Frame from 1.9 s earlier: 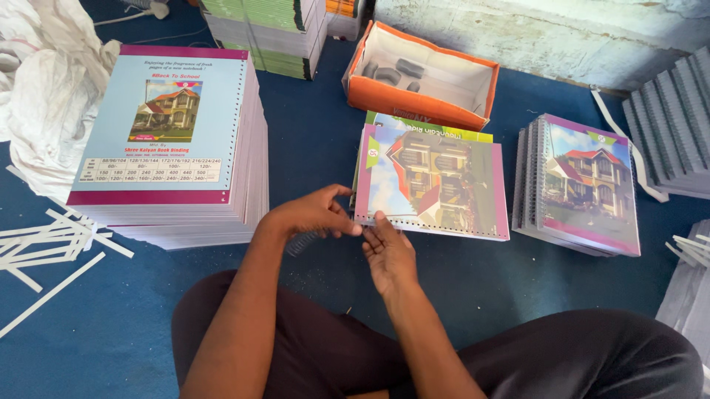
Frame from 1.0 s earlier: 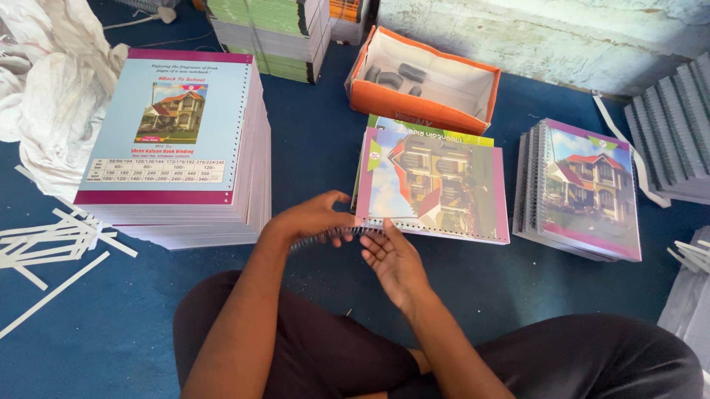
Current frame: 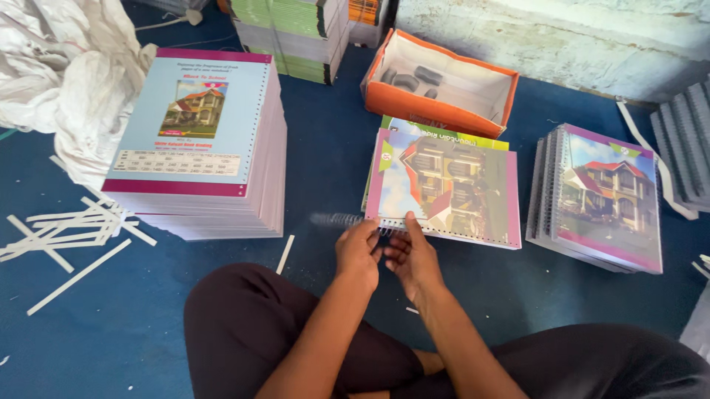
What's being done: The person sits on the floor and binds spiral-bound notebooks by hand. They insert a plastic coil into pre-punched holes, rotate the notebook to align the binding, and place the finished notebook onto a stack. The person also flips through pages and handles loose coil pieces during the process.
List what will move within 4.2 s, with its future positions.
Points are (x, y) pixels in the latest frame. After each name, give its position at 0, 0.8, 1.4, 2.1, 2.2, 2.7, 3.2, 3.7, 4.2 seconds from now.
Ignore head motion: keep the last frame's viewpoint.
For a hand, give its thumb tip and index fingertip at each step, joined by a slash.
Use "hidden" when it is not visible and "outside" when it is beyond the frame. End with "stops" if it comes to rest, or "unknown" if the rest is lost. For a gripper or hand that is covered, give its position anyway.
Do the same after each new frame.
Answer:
left hand: (373, 219)/(371, 219) (380, 219)/(362, 219) (376, 217)/(362, 220) (376, 219)/(357, 221) (371, 218)/(356, 217) (367, 219)/(362, 218) stops
right hand: (411, 215)/(394, 230) (404, 228)/(401, 224) (408, 227)/(399, 228) (418, 224)/(403, 234) (421, 222)/(403, 235) (410, 224)/(407, 227) (409, 222)/(401, 229) (409, 224)/(403, 232) (423, 225)/(405, 231)

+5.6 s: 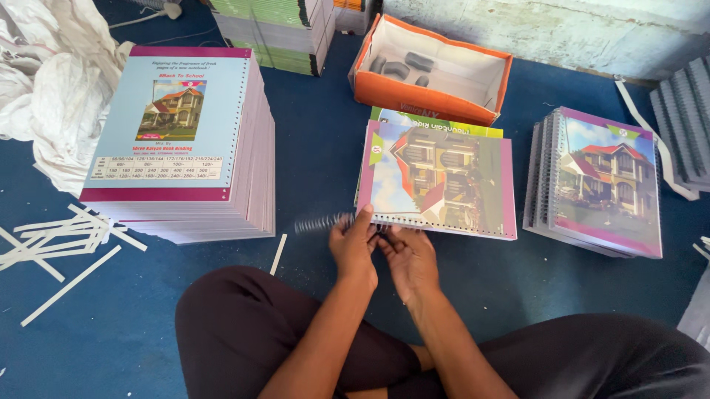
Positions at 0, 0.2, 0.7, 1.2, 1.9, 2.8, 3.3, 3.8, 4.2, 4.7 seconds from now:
left hand: (367, 211)/(356, 213) (356, 209)/(358, 211) (363, 209)/(360, 216) (364, 207)/(358, 215) (359, 217)/(349, 212) (368, 211)/(351, 216) (374, 212)/(354, 216) (382, 215)/(376, 216) (375, 218)/(376, 216) (372, 207)/(378, 213)
right hand: (400, 226)/(399, 219) (401, 222)/(402, 221) (419, 222)/(400, 223) (411, 220)/(402, 218) (424, 218)/(404, 218) (405, 226)/(405, 219) (421, 219)/(407, 222) (430, 219)/(409, 227) (437, 212)/(414, 223) (421, 223)/(423, 222)

